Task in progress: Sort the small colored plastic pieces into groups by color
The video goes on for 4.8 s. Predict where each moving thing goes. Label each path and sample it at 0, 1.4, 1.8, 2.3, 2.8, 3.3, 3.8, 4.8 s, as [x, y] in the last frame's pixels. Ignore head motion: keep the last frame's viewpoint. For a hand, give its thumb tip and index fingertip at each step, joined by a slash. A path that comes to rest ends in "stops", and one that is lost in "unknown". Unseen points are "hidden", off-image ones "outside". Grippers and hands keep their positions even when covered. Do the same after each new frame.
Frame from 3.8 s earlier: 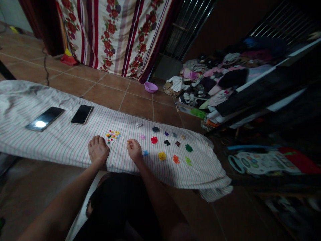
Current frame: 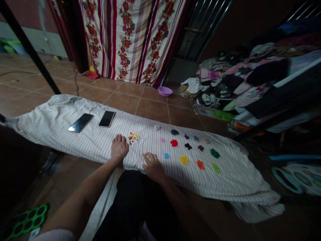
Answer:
small orange plastic piece: hidden [132, 136] [138, 140] [154, 143] [173, 148] [184, 151] [194, 158] hidden
right hand: [143, 165]/[141, 155] [132, 137]/[130, 137] [139, 142]/[138, 140] [155, 144]/[153, 147] [174, 149]/[171, 147] [185, 151]/[183, 149] [194, 157]/[191, 155] [182, 160]/[178, 156]

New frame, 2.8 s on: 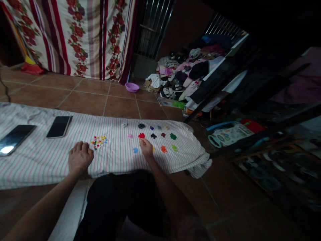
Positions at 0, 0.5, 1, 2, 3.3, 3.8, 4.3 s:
small orange plastic piece: [140, 141] [149, 141] [158, 144] hidden hidden hidden hidden
right hand: [141, 141]/[138, 140] [150, 141]/[149, 139] [157, 144]/[156, 142] [149, 149]/[146, 147] [154, 145]/[150, 143] [145, 145]/[143, 144] [114, 145]/[114, 148]

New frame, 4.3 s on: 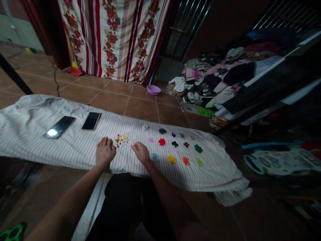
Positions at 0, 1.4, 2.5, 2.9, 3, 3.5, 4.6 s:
right hand: [134, 147]/[134, 149] [129, 147]/[127, 146] [155, 155]/[151, 153] [152, 156]/[150, 155] [152, 156]/[150, 156] [150, 156]/[148, 157] [142, 155]/[137, 155]

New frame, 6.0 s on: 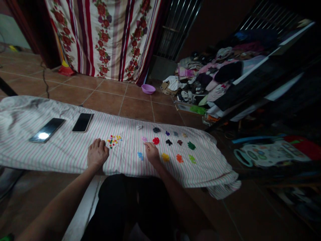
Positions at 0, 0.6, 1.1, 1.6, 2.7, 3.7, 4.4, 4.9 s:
left hand: [105, 147]/[105, 143] [105, 147]/[105, 143] [105, 147]/[105, 143] [105, 147]/[105, 143] [103, 140]/[102, 141] [96, 141]/[95, 143] [100, 145]/[99, 146] [99, 146]/[98, 145]
right hand: [147, 148]/[143, 144] [142, 140]/[140, 137] [142, 140]/[139, 137] [151, 139]/[147, 137] [147, 144]/[145, 143] stops

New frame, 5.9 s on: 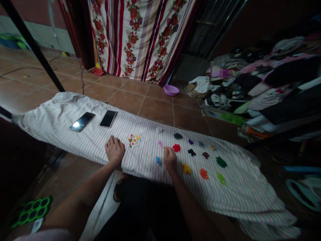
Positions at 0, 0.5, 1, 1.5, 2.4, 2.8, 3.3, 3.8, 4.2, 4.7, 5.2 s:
small light blue plastic piece: hidden hidden hidden hidden hidden hidden hidden [141, 138] [142, 140] [157, 150] [158, 157]

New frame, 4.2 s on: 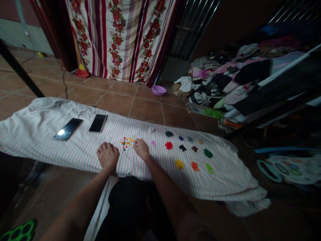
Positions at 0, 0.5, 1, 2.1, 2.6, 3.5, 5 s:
small light blue plastic piece: [135, 142] [151, 149] [152, 157] hidden hidden hidden hidden
small pink plastic piece: hidden hidden hidden hidden hidden [125, 139] [143, 143]
right hand: [136, 144]/[134, 144] [153, 154]/[150, 151] [155, 159]/[151, 156] [148, 154]/[144, 154] [134, 147]/[129, 146] [126, 142]/[124, 142] [144, 144]/[142, 144]

